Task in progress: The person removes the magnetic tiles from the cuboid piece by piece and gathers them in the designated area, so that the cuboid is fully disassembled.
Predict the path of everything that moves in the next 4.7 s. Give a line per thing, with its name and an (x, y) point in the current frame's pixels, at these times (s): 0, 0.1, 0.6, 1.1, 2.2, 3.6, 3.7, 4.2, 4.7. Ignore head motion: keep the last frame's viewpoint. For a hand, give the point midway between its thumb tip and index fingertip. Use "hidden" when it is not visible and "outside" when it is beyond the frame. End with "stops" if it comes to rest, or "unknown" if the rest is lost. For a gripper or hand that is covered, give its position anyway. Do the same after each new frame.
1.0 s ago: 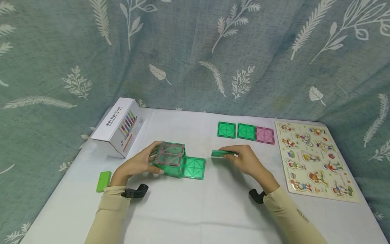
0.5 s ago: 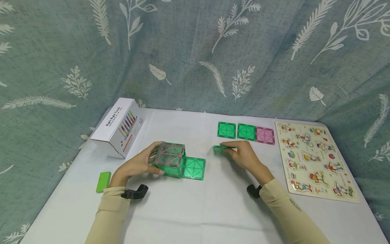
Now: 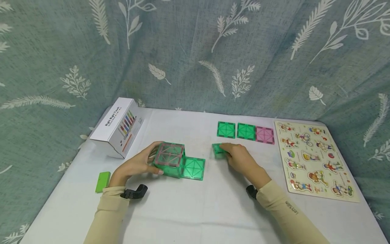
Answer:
right hand: (216, 149) (214, 150) (212, 152) (212, 153) (212, 154) (189, 167) stops

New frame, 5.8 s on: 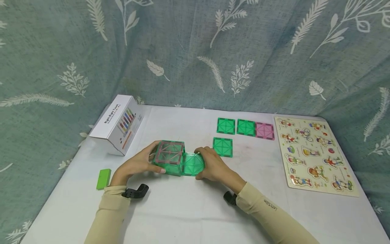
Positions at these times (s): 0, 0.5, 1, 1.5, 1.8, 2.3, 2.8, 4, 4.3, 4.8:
green square magnetic tile: (194, 164) (194, 166) (201, 155) (225, 147) (240, 147) (250, 147) (248, 150) stops
right hand: (187, 164) (186, 160) (196, 148) (223, 135) (237, 135) (249, 136) (247, 140) (247, 142) (249, 141) (239, 134)

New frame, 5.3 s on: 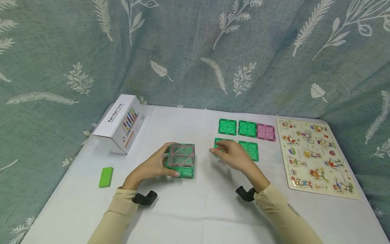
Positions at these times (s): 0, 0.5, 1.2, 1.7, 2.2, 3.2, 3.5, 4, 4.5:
pink square magnetic tile: (182, 155) (186, 153) (185, 153) (186, 152) (186, 152) (185, 148) (191, 141) (213, 133) (242, 132)
right hand: (206, 146) (185, 153) (182, 152) (182, 151) (181, 148) (182, 147) (189, 141) (211, 133) (239, 131)

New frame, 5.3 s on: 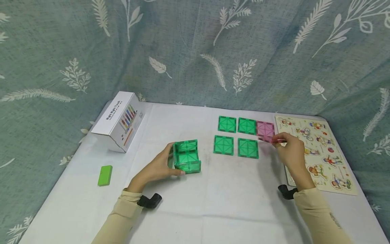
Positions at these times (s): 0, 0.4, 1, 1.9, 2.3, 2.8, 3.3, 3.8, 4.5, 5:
pink square magnetic tile: (270, 140) (271, 146) (268, 150) stops
green square magnetic tile: (188, 167) (188, 167) (188, 167) (188, 167) (188, 167) (188, 167) (188, 169) (189, 172) (190, 179) (194, 182)
left hand: (175, 157) (175, 157) (175, 157) (174, 158) (174, 153) (174, 149) stops
right hand: (265, 140) (267, 148) (261, 153) (243, 153) (215, 156) (193, 157) (181, 167) (180, 172) (181, 181) (185, 182)

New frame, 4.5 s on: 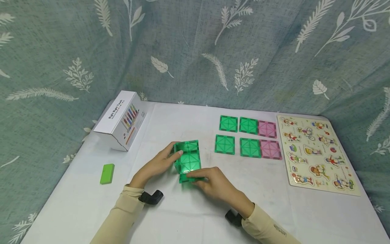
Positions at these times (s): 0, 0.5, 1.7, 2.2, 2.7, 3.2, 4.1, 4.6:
green square magnetic tile: (191, 178) (195, 181) (221, 165) (221, 166) (223, 166) (222, 169) stops
green square magnetic tile: (187, 146) (187, 146) (187, 146) (187, 146) (187, 146) (187, 146) (196, 159) (198, 157)
green square magnetic tile: (176, 157) (176, 157) (176, 157) (176, 157) (176, 157) (176, 157) (180, 166) (181, 166)
green square magnetic tile: (190, 162) (190, 162) (190, 162) (190, 162) (190, 162) (190, 162) (192, 174) (192, 176)
left hand: (176, 147) (177, 147) (177, 148) (177, 147) (177, 147) (177, 148) (182, 155) (182, 156)
right hand: (182, 180) (186, 181) (216, 168) (215, 169) (215, 169) (213, 173) (194, 157) (194, 156)

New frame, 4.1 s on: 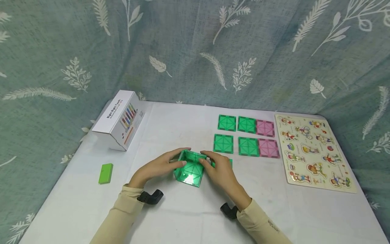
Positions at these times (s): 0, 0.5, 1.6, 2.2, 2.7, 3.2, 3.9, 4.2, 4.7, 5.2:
green square magnetic tile: (194, 158) (196, 157) (225, 145) (249, 163) (251, 168) (250, 171) stops
left hand: (181, 155) (180, 155) (181, 157) (181, 159) (179, 160) (179, 160) (173, 160) (170, 161) (168, 160) (166, 156)
right hand: (192, 156) (193, 155) (225, 144) (247, 150) (248, 156) (248, 160) (223, 163) (185, 174) (181, 175) (182, 171)

